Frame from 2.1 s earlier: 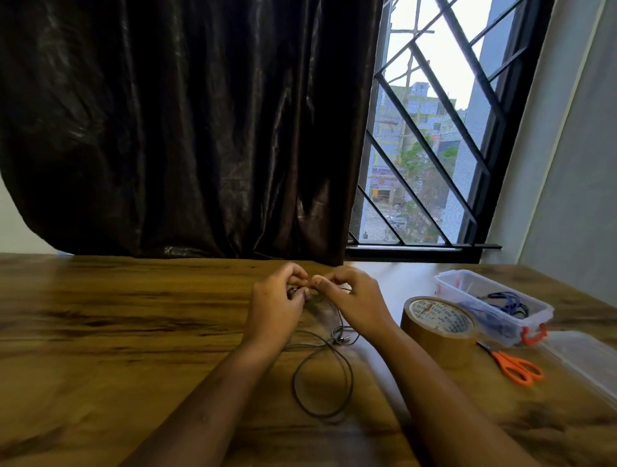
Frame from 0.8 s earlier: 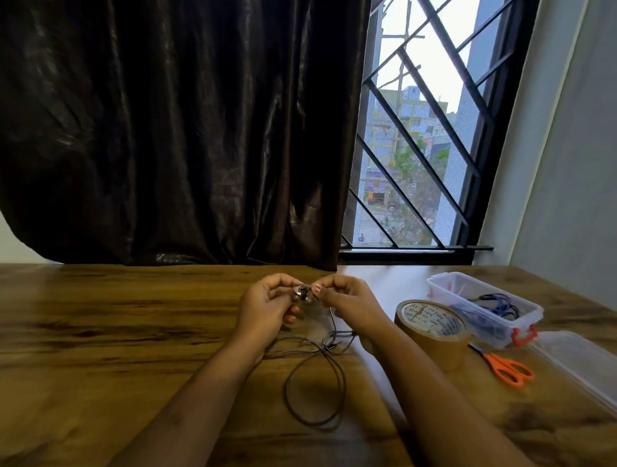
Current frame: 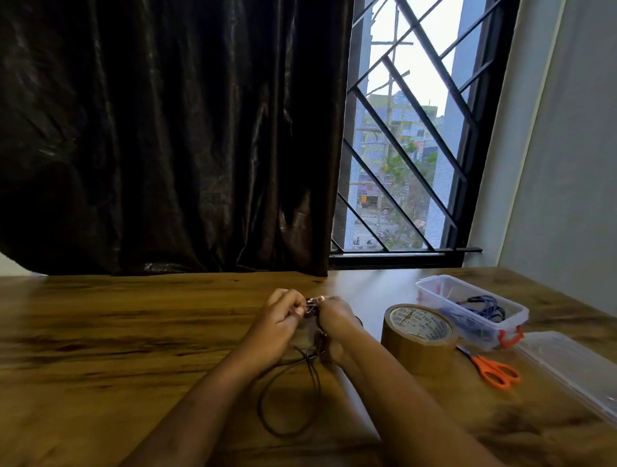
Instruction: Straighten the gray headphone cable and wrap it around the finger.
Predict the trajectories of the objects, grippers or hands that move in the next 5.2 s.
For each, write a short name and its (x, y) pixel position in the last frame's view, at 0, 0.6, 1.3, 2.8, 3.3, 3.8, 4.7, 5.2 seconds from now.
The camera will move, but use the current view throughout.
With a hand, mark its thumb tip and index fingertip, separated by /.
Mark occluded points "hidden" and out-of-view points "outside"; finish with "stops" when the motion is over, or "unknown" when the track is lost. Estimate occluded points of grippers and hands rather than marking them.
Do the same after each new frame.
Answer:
gray wired earphones: (305, 354) (298, 356) (299, 356) (288, 362) (305, 358) (309, 361) (303, 361) (305, 357)
left hand: (302, 306)/(309, 312) (288, 286)/(298, 286) (287, 296)/(292, 294) (246, 274)/(256, 268) (239, 278)/(230, 281) (311, 296)/(310, 271) (299, 295)/(269, 275) (318, 316)/(325, 288)
right hand: (317, 302)/(305, 306) (301, 296)/(291, 290) (298, 296)/(289, 290) (297, 331)/(295, 315) (342, 288)/(337, 285) (296, 289)/(294, 280) (322, 269)/(318, 264) (319, 286)/(311, 282)

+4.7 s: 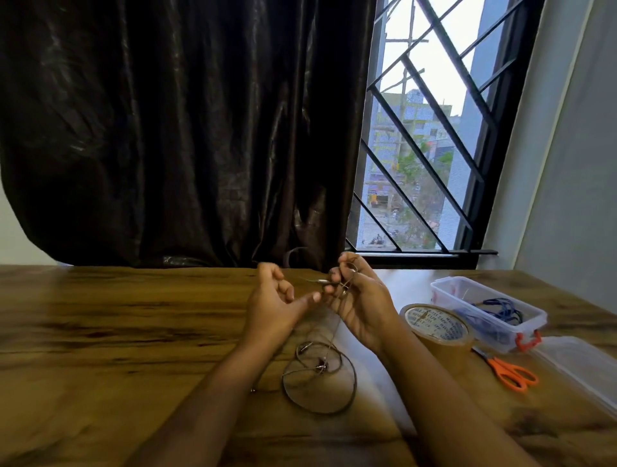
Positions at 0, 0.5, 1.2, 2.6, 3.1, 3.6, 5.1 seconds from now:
gray wired earphones: (320, 356) (322, 352) (302, 345) (325, 353) (326, 348) (330, 341) (319, 347)
left hand: (317, 292)/(288, 272) (336, 313)/(344, 285) (260, 263)/(267, 266) (269, 265)/(275, 274) (290, 273)/(295, 286) (278, 270)/(290, 258) (295, 284)/(303, 293)
right hand: (341, 267)/(337, 262) (336, 284)/(329, 279) (371, 303)/(353, 276) (366, 288)/(363, 261) (354, 273)/(342, 267) (371, 283)/(361, 276) (338, 270)/(327, 271)

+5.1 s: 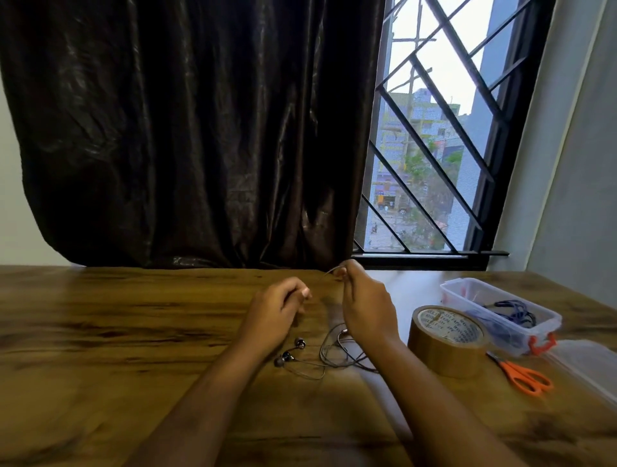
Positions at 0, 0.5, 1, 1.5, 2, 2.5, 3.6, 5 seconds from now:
gray wired earphones: (328, 349) (332, 347) (294, 355) (323, 350) (297, 352) (320, 346) (297, 298) (306, 282)
left hand: (304, 285)/(311, 295) (280, 256)/(296, 248) (263, 276)/(260, 253) (305, 270)/(330, 271) (274, 265)/(279, 245) (321, 282)/(346, 278) (296, 266)/(313, 252) (307, 264)/(323, 250)
right hand: (347, 271)/(335, 272) (364, 283)/(349, 288) (279, 316)/(282, 324) (330, 278)/(328, 286) (289, 318)/(292, 329) (345, 279)/(337, 288) (314, 300)/(309, 309) (317, 308)/(312, 302)

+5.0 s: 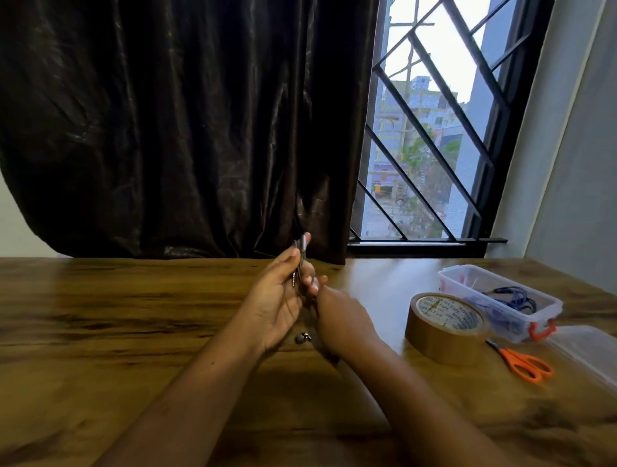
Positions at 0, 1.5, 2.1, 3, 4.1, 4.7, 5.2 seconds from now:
gray wired earphones: (301, 270) (318, 290) (276, 277) (293, 291) (293, 293) (292, 288) (290, 293)
left hand: (301, 251)/(318, 236) (310, 273)/(340, 283) (268, 254)/(282, 248) (294, 272)/(315, 261) (304, 269)/(319, 270) (305, 275)/(318, 275) (292, 266)/(304, 274)
right hand: (312, 297)/(308, 290) (332, 263)/(328, 261) (286, 304)/(283, 310) (306, 288)/(301, 283) (300, 291)/(306, 279) (279, 310)/(296, 260) (289, 293)/(302, 240)

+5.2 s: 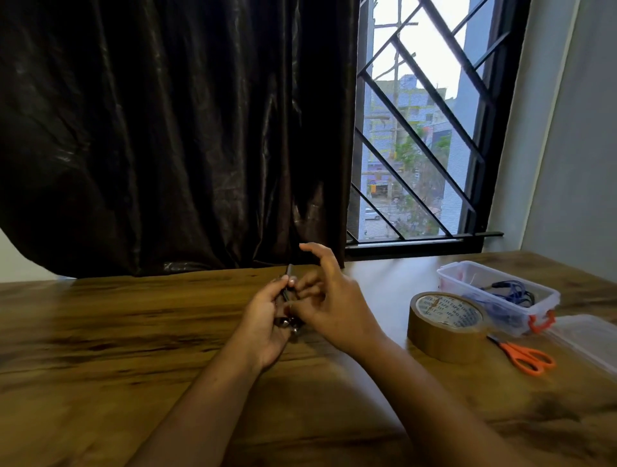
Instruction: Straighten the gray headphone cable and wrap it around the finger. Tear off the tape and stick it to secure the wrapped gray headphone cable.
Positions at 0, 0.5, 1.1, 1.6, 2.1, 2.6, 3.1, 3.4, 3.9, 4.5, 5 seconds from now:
gray wired earphones: (289, 302) (300, 295) (321, 308) (324, 323) (323, 330) (323, 331) (325, 331) (338, 333) stops
brown packing tape roll: (447, 326) (447, 326) (447, 326) (447, 326) (447, 326) (447, 326) (447, 326) (447, 326) (444, 327) (439, 321) (446, 305)
left hand: (290, 274)/(303, 282) (283, 262)/(297, 289) (300, 276)/(317, 292) (311, 296)/(322, 301) (306, 309)/(305, 305) (303, 303)/(304, 300) (307, 297)/(308, 295) (330, 296)/(330, 298) (427, 347)/(431, 310) (456, 323)/(405, 285) (449, 302)/(416, 274)
right hand: (289, 302)/(299, 248) (309, 289)/(295, 290) (326, 286)/(322, 286) (321, 292)/(324, 291) (331, 308)/(324, 306) (326, 303)/(324, 310) (333, 300)/(326, 302) (348, 292)/(337, 290) (489, 346)/(462, 309) (468, 322)/(464, 316) (479, 313)/(467, 304)

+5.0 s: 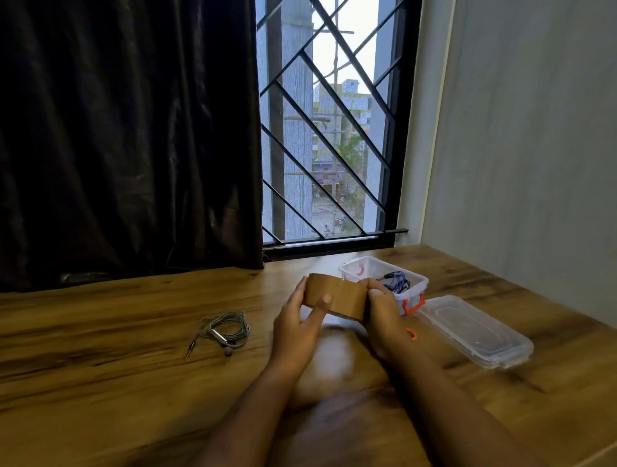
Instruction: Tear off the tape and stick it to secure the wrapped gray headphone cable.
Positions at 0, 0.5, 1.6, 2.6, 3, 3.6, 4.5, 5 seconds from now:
brown packing tape roll: (335, 297) (327, 296) (331, 311) (316, 301) (321, 302) (316, 302) (323, 301) (325, 300)
left hand: (332, 294)/(310, 271) (310, 285)/(311, 284) (342, 303)/(312, 284) (336, 301)/(298, 272) (332, 302)/(309, 271) (329, 296)/(302, 271) (338, 326)/(327, 278) (342, 329)/(332, 274)
right hand: (364, 301)/(352, 295) (352, 295)/(336, 291) (345, 269)/(338, 299) (334, 281)/(324, 273) (338, 282)/(342, 294) (340, 290)/(331, 295) (333, 293)/(323, 291) (341, 285)/(330, 289)

